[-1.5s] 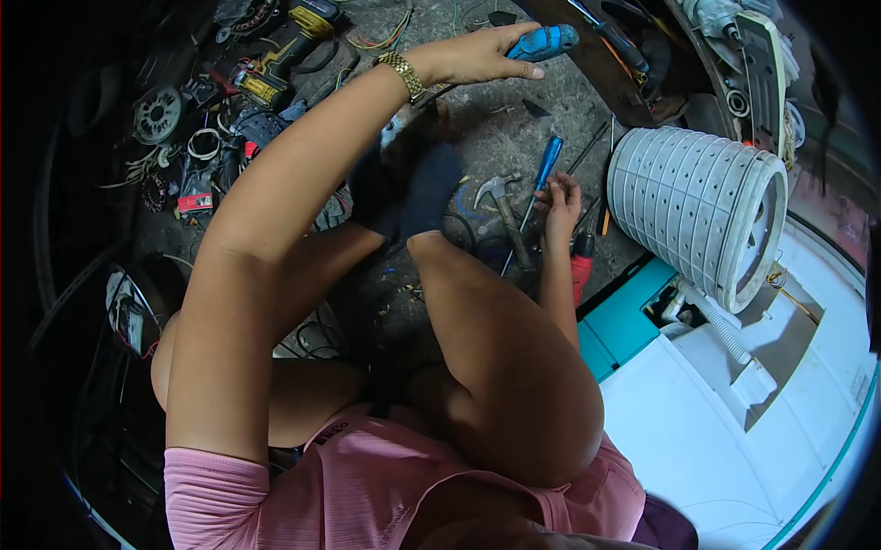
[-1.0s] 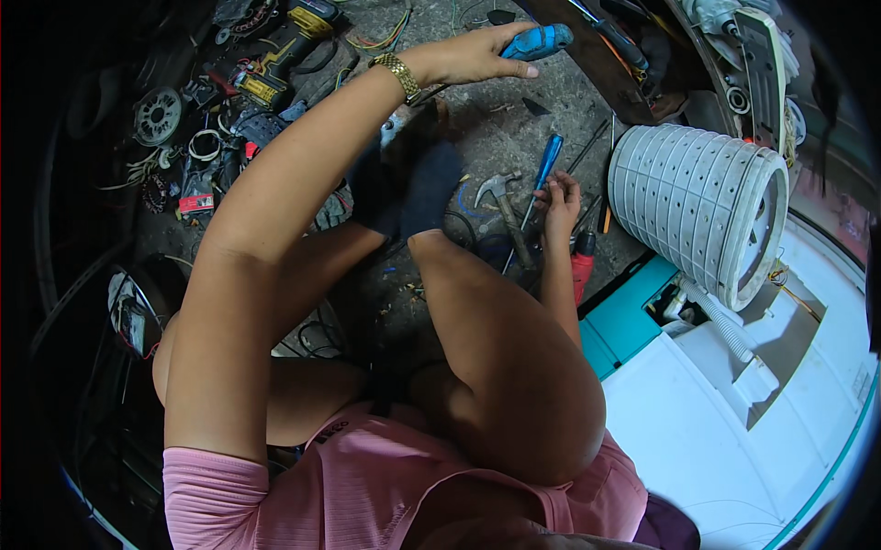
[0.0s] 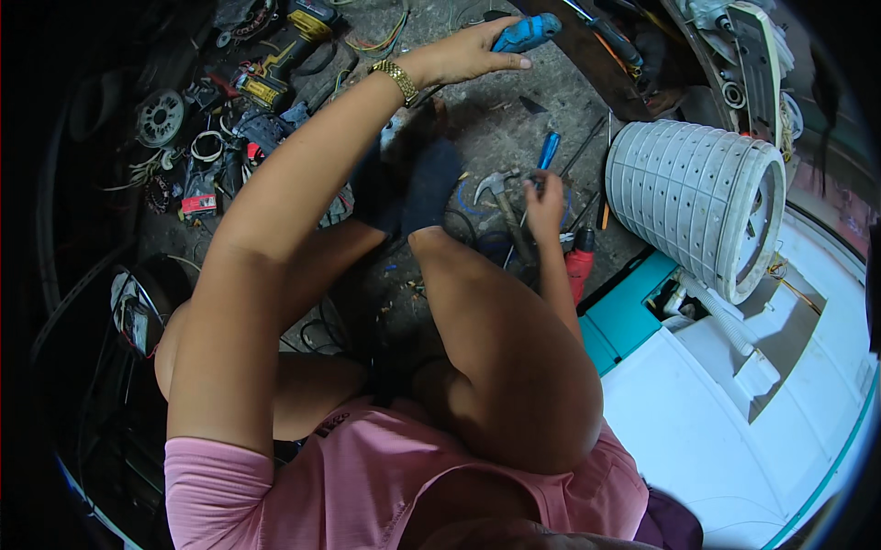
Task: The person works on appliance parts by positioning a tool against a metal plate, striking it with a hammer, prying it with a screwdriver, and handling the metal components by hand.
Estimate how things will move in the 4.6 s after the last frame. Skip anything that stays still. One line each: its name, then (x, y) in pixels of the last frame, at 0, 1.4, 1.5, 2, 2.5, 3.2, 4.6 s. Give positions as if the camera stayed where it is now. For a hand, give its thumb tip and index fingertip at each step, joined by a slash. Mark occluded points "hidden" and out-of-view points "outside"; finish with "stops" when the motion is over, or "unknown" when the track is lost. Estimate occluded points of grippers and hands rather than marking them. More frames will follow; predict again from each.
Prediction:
large screwdriver with thick blue handle: (513, 39) (497, 62) (551, 35) (537, 45) (527, 47) (523, 61) (511, 47)
claw hammer: (509, 219) (739, 197) (727, 215) (634, 241) (624, 233) (663, 194) (692, 197)
left hand: (532, 71)/(533, 31) (520, 91)/(512, 53) (568, 76)/(564, 30) (551, 79)/(557, 34) (542, 83)/(540, 31) (536, 93)/(546, 48) (526, 79)/(527, 31)
right hand: (526, 185)/(540, 172) (765, 167)/(746, 163) (754, 195)/(737, 189) (663, 228)/(650, 227) (651, 217)/(639, 214) (682, 169)/(669, 158) (713, 178)/(696, 183)

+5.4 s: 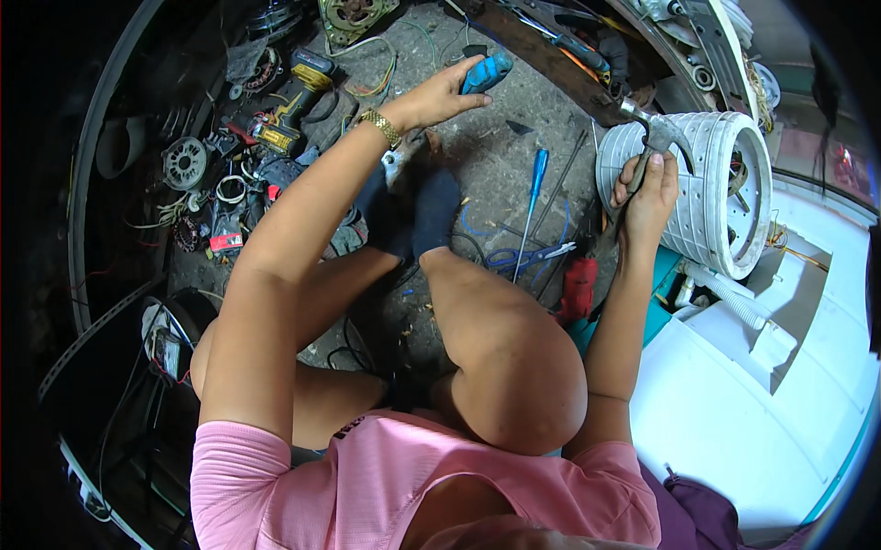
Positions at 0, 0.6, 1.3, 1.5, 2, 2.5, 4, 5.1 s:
large screwdriver with thick blue handle: (478, 78) (483, 82) (482, 81) (484, 82) (488, 99) (496, 105) (513, 135) (512, 152)
claw hammer: (637, 176) (634, 178) (628, 175) (627, 176) (612, 162) (819, 236) (619, 227) (598, 225)
left hand: (495, 104)/(495, 64) (497, 107)/(498, 65) (495, 107)/(498, 68) (498, 111)/(503, 69) (492, 120)/(498, 87) (501, 134)/(512, 100) (512, 144)/(519, 126) (510, 158)/(524, 138)
right hand: (659, 154)/(644, 159) (652, 155)/(641, 161) (645, 154)/(634, 155) (644, 155)/(633, 154) (626, 141)/(618, 132) (835, 201)/(823, 184) (638, 207)/(627, 200) (604, 204)/(600, 197)

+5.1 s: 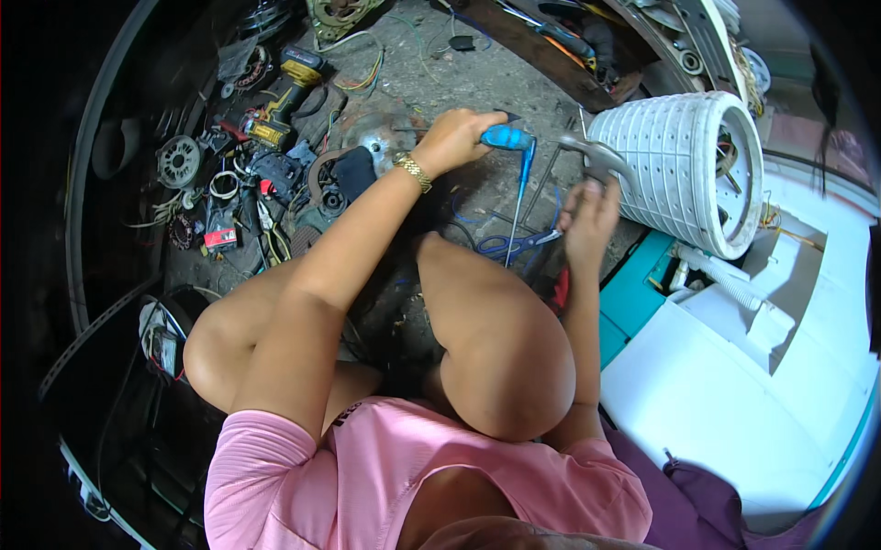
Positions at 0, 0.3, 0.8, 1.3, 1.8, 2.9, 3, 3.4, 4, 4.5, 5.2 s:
large screwdriver with thick blue handle: (496, 136) (482, 116) (467, 70) (458, 49) (411, 42) (386, 52) (383, 49) (384, 44) (383, 47) (377, 46) (388, 58)
claw hammer: (584, 203) (732, 227) (672, 201) (594, 212) (580, 189) (591, 2) outside (632, 29) (563, 16) outside outside
left hand: (494, 142)/(507, 122) (484, 127)/(492, 105) (484, 91)/(482, 54) (476, 71)/(471, 33) (429, 59)/(404, 24) (413, 67)/(396, 33) (409, 59)/(393, 33) (408, 59)/(389, 34) (407, 57)/(390, 33) (402, 55)/(384, 38) (408, 66)/(378, 47)
right hand: (588, 182)/(584, 176) (765, 197)/(740, 198) (697, 177)/(685, 169) (614, 191)/(604, 197) (597, 163)/(588, 166) outside unknown

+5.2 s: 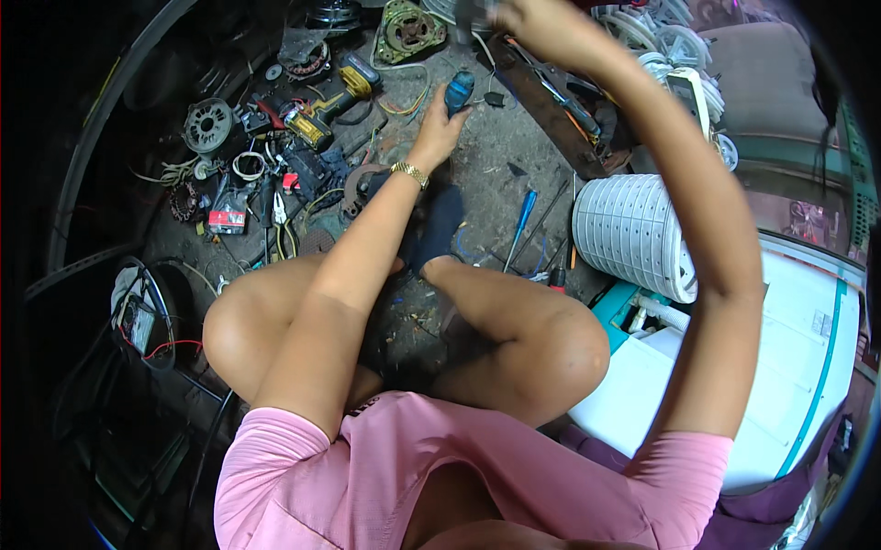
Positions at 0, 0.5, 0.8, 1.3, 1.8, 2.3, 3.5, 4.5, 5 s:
large screwdriver with thick blue handle: (456, 96) (431, 89) (459, 78) (385, 112) (408, 127) (529, 91) (533, 132) (518, 134) (511, 138)
claw hammer: (475, 16) (610, 39) (641, 113) (505, 178) (483, 180) (523, 206) (555, 212) (596, 146) (601, 156)
left hand: (472, 109)/(448, 83) (451, 102)/(434, 80) (473, 100)/(457, 81) (394, 128)/(374, 116) (401, 143)/(398, 126) (541, 122)/(532, 100) (534, 146)/(522, 136) (522, 143)/(516, 127) (516, 146)/(508, 128)
right hand: (493, 21)/(507, 23) outside/(592, 7) (638, 61)/(627, 72) (483, 158)/(495, 158) (458, 169)/(465, 168) (526, 177)/(524, 182) (561, 192)/(555, 196) (578, 123)/(586, 132) (598, 128)/(593, 141)

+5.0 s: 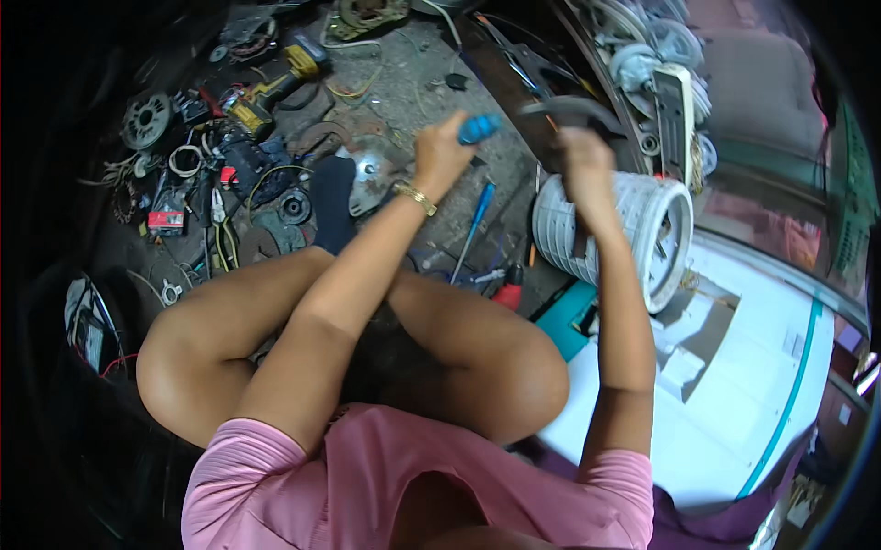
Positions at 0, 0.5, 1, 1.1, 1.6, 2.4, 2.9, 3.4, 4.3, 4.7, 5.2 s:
large screwdriver with thick blue handle: (471, 132) (487, 123) (474, 114) (474, 115) (471, 111) (446, 81) (301, 104) (355, 90) (336, 130) (322, 139) (317, 76)
claw hammer: (574, 162) (635, 193) (613, 181) (610, 179) (580, 145) (499, 198) (408, 146) (426, 159) (416, 172) (403, 150) (397, 164)
rusty rounded metal plate: (372, 170) (372, 170) (372, 170) (372, 170) (372, 170) (360, 169) (352, 169) (372, 168) (367, 175) (363, 162) (366, 161)
left hand: (475, 141)/(468, 121) (487, 134)/(477, 119) (476, 122)/(462, 112) (475, 123)/(462, 112) (473, 118)/(461, 107) (440, 104)/(438, 80) (298, 132)/(284, 120) (342, 109)/(341, 101) (321, 153)/(323, 135) (297, 166)/(302, 150) (324, 91)/(316, 77)
right hand: (574, 129)/(566, 143) (656, 161)/(635, 167) (628, 149)/(609, 156) (623, 147)/(604, 154) (591, 111)/(571, 124) (485, 176)/(491, 181) (375, 149)/(385, 135) (401, 157)/(413, 143) (390, 173)/(402, 162) (378, 161)/(398, 137) (380, 175)/(409, 149)

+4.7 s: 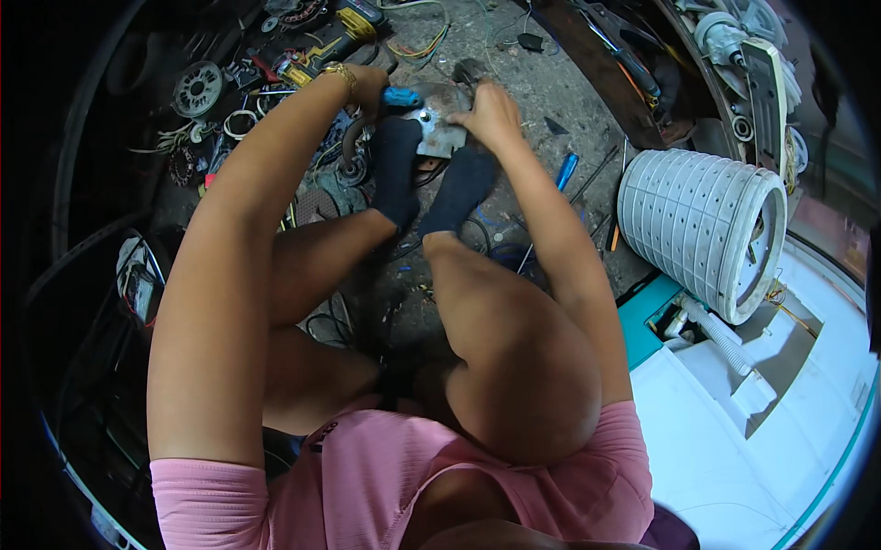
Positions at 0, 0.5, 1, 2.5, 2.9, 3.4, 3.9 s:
large screwdriver with thick blue handle: (394, 96) (381, 32) (581, 107) (546, 128) (534, 115) (562, 131) (548, 128)
claw hammer: (482, 110) (475, 125) (629, 202) (654, 180) (632, 205) (668, 277) (657, 257)
left hand: (366, 123)/(372, 108) (390, 48)/(382, 34) (568, 127)/(562, 110) (549, 137)/(542, 122) (543, 132)/(542, 109) (564, 140)/(560, 125) (550, 132)/(544, 122)
right hand: (454, 120)/(477, 96) (457, 136)/(488, 109) (645, 165)/(642, 169) (650, 151)/(640, 163) (648, 188)/(637, 202) (693, 260)/(674, 259) (684, 235)/(665, 235)

